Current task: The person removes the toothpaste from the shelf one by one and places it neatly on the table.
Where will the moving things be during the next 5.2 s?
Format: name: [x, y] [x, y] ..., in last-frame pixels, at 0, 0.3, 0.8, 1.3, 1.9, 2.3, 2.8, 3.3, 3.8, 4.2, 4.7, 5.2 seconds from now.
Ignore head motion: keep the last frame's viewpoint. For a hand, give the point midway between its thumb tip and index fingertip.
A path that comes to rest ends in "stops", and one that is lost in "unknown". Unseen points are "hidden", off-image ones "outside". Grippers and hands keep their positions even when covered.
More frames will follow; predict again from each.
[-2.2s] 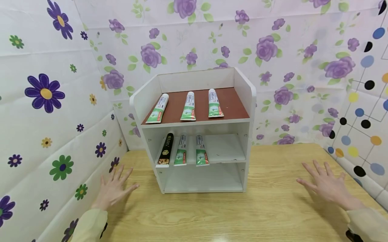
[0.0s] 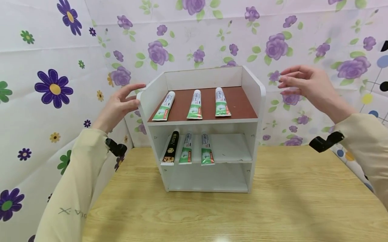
green and white toothpaste tube: [221, 102] [221, 102] [221, 102] [221, 102] [220, 102] [220, 102] [220, 102] [219, 101] [217, 102] [215, 113] [209, 125] [200, 148]
right hand: [277, 78] [263, 65] [218, 80] [216, 95] [216, 100] [215, 97] [214, 97] [212, 95] [210, 92] [207, 100] [202, 107] [191, 129]

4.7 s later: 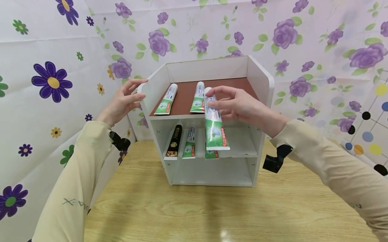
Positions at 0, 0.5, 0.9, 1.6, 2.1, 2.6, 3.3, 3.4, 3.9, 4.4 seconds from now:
green and white toothpaste tube: [213, 120] [204, 144] [196, 163] [190, 193] [184, 203] [180, 204] [176, 210] stops
right hand: [206, 101] [194, 124] [188, 142] [181, 172] [176, 185] [175, 188] [173, 191] stops

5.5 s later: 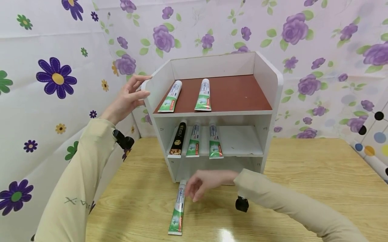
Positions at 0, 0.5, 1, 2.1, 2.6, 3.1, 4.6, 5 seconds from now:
green and white toothpaste tube: [204, 95] [204, 95] [204, 95] [204, 95] [204, 95] [204, 96] [213, 97] [213, 100]
right hand: [189, 197] [192, 181] [188, 134] [206, 72] [204, 80] [199, 83] [203, 83] [204, 82]

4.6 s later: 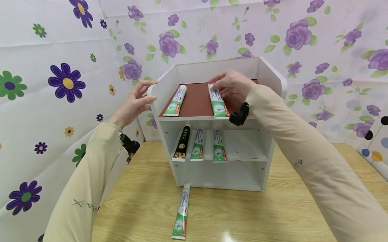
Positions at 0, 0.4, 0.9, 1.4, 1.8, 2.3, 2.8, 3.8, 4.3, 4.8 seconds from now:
green and white toothpaste tube: [217, 101] [218, 103] [217, 108] [216, 118] [215, 134] [216, 162] [223, 187] [225, 211] [211, 208] [202, 210]
right hand: [208, 87] [209, 86] [210, 89] [208, 96] [204, 107] [201, 132] [204, 158] [204, 189] [198, 184] [195, 186]

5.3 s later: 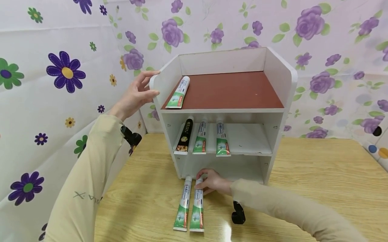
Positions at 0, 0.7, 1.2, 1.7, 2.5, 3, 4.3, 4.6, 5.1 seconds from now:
right hand: [194, 181] [192, 182] [192, 183] [192, 184] [195, 181] [199, 184] [197, 132] [195, 91] [190, 79]

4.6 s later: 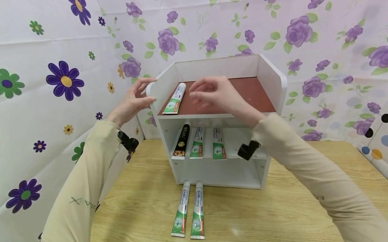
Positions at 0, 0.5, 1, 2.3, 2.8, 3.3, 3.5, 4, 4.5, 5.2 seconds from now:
green and white toothpaste tube: [176, 99] [176, 99] [176, 99] [175, 101] [179, 101] [181, 99] [183, 99] [193, 107] [199, 123] [219, 162]
right hand: [190, 96] [185, 85] [179, 88] [171, 92] [173, 93] [178, 88] [181, 86] [189, 93] [196, 104] [212, 141]

